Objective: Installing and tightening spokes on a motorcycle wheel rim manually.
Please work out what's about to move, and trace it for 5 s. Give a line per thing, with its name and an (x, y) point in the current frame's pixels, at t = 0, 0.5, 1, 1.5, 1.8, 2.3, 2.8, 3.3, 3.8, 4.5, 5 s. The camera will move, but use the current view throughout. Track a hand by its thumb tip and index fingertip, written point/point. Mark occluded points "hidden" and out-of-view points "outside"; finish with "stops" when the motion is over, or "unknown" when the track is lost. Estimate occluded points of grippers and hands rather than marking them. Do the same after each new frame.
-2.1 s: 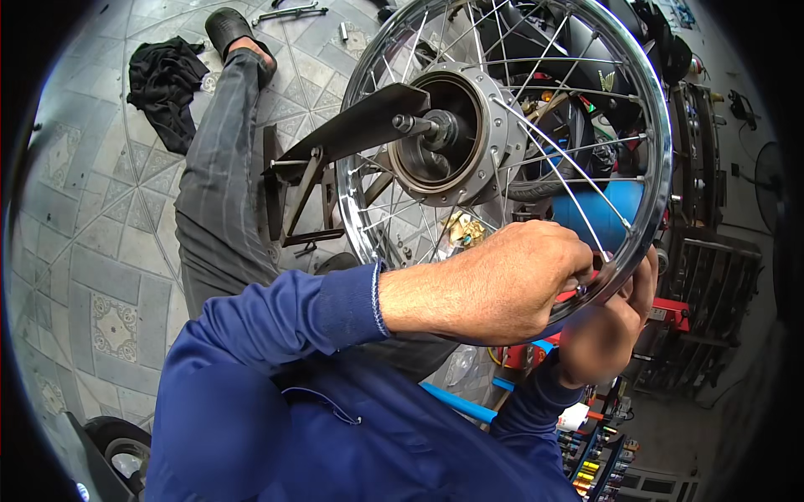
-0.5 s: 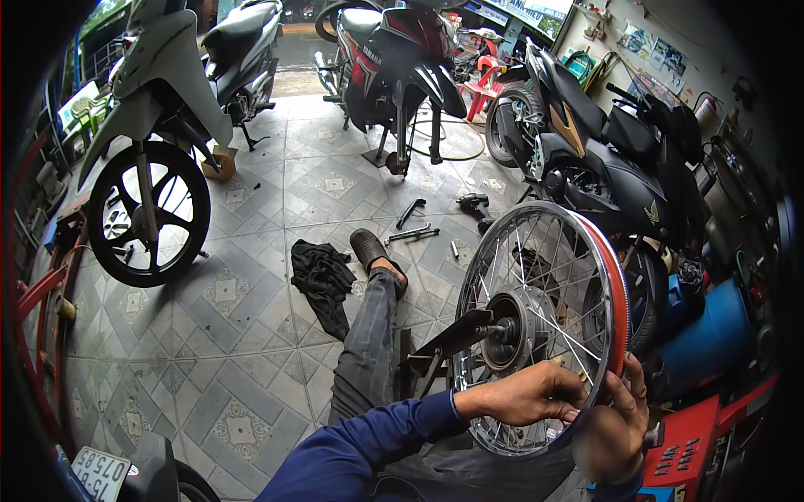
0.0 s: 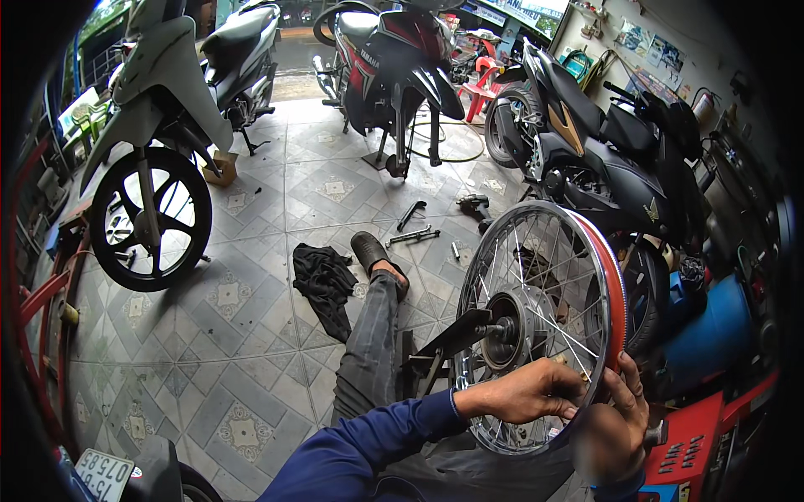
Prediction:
left hand: (574, 417)/(574, 406) (573, 428)/(573, 415) (571, 422)/(577, 406) (572, 425)/(588, 411) (558, 436)/(580, 423) (564, 436)/(591, 417) (560, 434)/(588, 414) (554, 435)/(581, 420) (573, 424)/(589, 409) (570, 426)/(584, 406) (559, 439)/(567, 422)
right hand: (588, 417)/(597, 408) (604, 416)/(598, 389) (616, 408)/(647, 365) (622, 413)/(648, 372) (621, 412)/(650, 371) (611, 415)/(648, 379) (614, 417)/(648, 373) (615, 413)/(648, 369) (620, 414)/(649, 367) (606, 405)/(642, 362) (635, 406)/(652, 364)

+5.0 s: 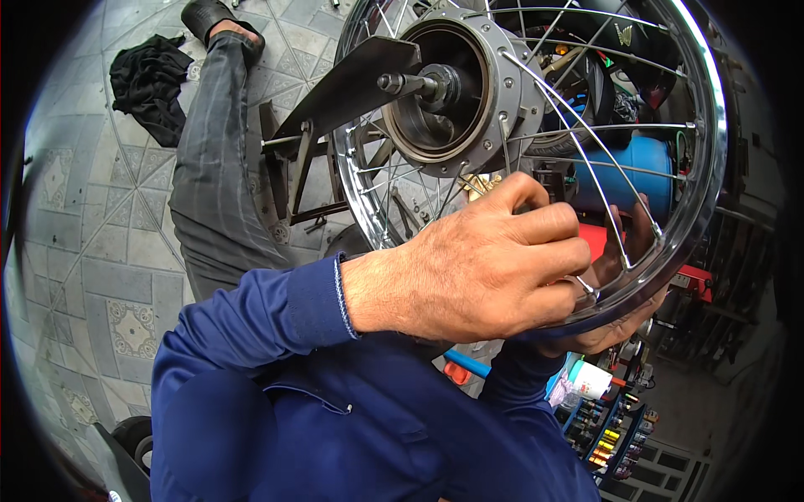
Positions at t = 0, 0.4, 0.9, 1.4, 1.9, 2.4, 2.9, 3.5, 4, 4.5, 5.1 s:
chrome spoked motorcycle wheel: (467, 92) (493, 104) (604, 150) (635, 189) (616, 183) (610, 164) (616, 166) (548, 123) (475, 100) (476, 97) (475, 93)
left hand: (541, 313)/(559, 291) (539, 291)/(575, 270) (540, 229)/(581, 214) (561, 173)/(590, 116) (598, 108)/(582, 31) (602, 32)/(566, 2) (629, 35)/(605, 23) (640, 117)/(640, 103) (637, 161)/(642, 152) (670, 166)/(680, 140) (644, 204)/(668, 188)
right hand: (653, 300)/(663, 234) (675, 268)/(683, 219) (633, 286)/(641, 216) (658, 294)/(658, 211) (614, 308)/(622, 227) (622, 299)/(625, 232) (654, 250)/(647, 193) (621, 263)/(617, 211) (631, 306)/(648, 251) (634, 296)/(639, 254) (629, 291)/(625, 248)

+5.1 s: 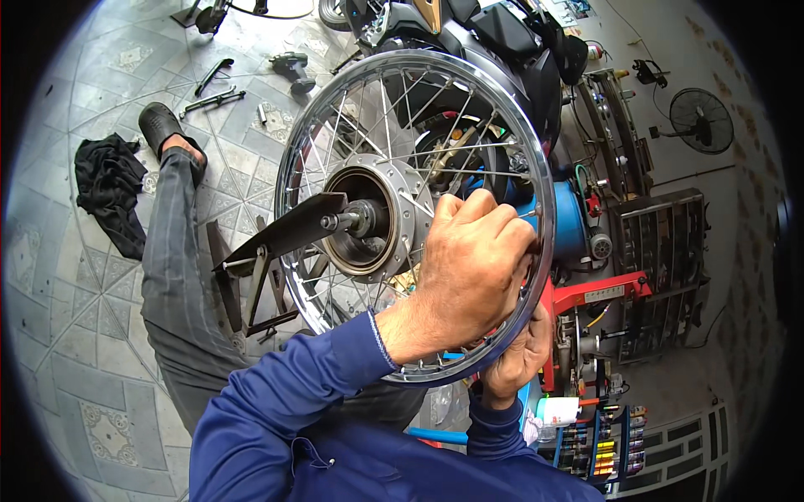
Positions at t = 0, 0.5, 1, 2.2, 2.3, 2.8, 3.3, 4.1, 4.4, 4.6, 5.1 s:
left hand: (515, 258)/(525, 243) (507, 260)/(518, 242) (506, 266)/(517, 249) (494, 303)/(511, 291) (495, 305)/(512, 293) (497, 303)/(513, 286) (499, 309)/(516, 285) (495, 311)/(516, 283) (496, 310)/(514, 287) (493, 314)/(507, 291) (497, 317)/(515, 286)
right hand: (528, 319)/(518, 291) (524, 322)/(517, 292) (521, 323)/(518, 290) (516, 332)/(518, 293) (512, 336)/(516, 296) (504, 344)/(511, 296) (500, 351)/(504, 304) (501, 360)/(505, 311) stops

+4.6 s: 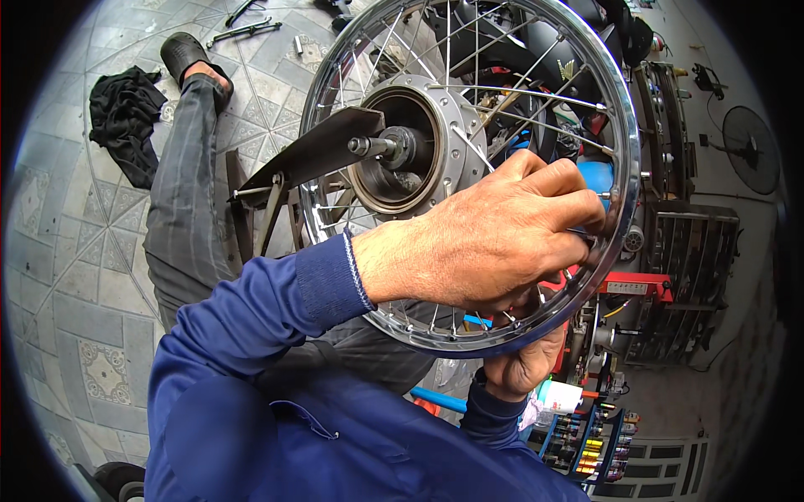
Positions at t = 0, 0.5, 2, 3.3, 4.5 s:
chrome spoked motorcycle wheel: (425, 148) (423, 149) (419, 147) (467, 171) (543, 209)
left hand: (537, 288)/(560, 263) (541, 292)/(570, 259) (525, 245)/(545, 224) (565, 183)/(578, 172) (524, 146)/(553, 117)
right hand: (531, 344)/(553, 286) (531, 339)/(551, 283) (525, 336)/(537, 288) (589, 247)/(549, 221) (591, 236)/(559, 214)

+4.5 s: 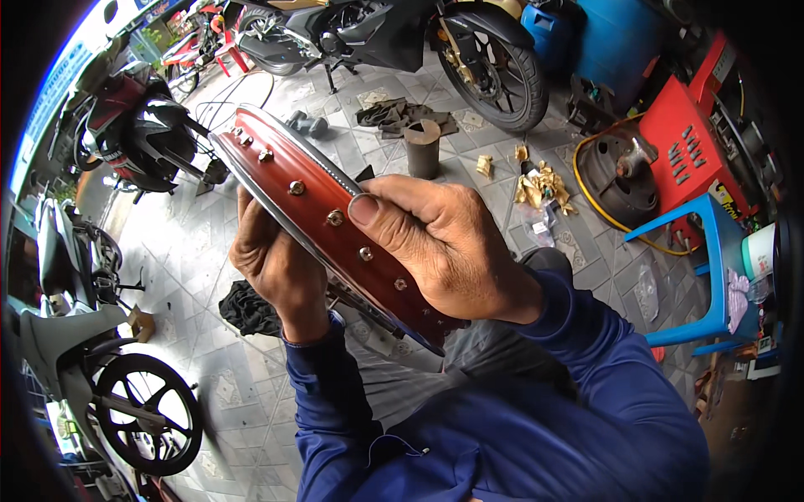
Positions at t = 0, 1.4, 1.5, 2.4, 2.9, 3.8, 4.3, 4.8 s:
chrome spoked motorcycle wheel: (339, 226) (309, 246) (308, 247) (337, 224) (340, 224) (335, 228) (335, 230) (352, 208)
left hand: (303, 204)/(283, 174) (401, 234)/(376, 207) (401, 238)/(379, 214) (429, 262)/(416, 240) (423, 283)/(416, 255) (419, 282)/(414, 249) (422, 288)/(409, 258) (463, 308)/(474, 304)
right hand: (360, 208)/(353, 210) (437, 217)/(433, 172) (440, 217)/(439, 172) (505, 250)/(496, 201) (513, 269)/(500, 214) (512, 265)/(498, 219) (519, 265)/(512, 215) (498, 315)/(492, 300)

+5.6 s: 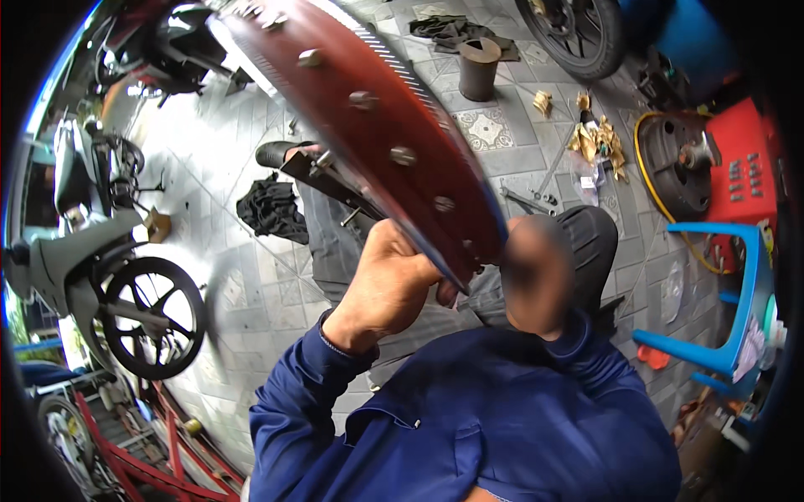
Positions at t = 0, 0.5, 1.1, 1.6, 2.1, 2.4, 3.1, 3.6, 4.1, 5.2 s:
chrome spoked motorcycle wheel: (364, 132) (361, 130) (355, 136) (359, 130) (377, 120) (390, 112) (392, 114) (393, 118) (414, 110) (368, 123)
left hand: (470, 246)/(473, 241) (406, 191)/(421, 176) (460, 153)/(465, 179) (487, 179)/(500, 209) (465, 169)/(506, 183) (509, 207)/(547, 196) (528, 196)/(525, 230) (526, 216)/(524, 229) (526, 231)/(514, 237) (264, 68)/(247, 59)
right hand: (501, 256)/(500, 247) (479, 215)/(477, 212) (563, 202)/(531, 185) (583, 222)/(556, 169) (596, 216)/(568, 180) (612, 230)/(594, 191) (571, 249)/(573, 199) (557, 250)/(543, 230) (543, 257)/(532, 237) (560, 248)/(556, 235)

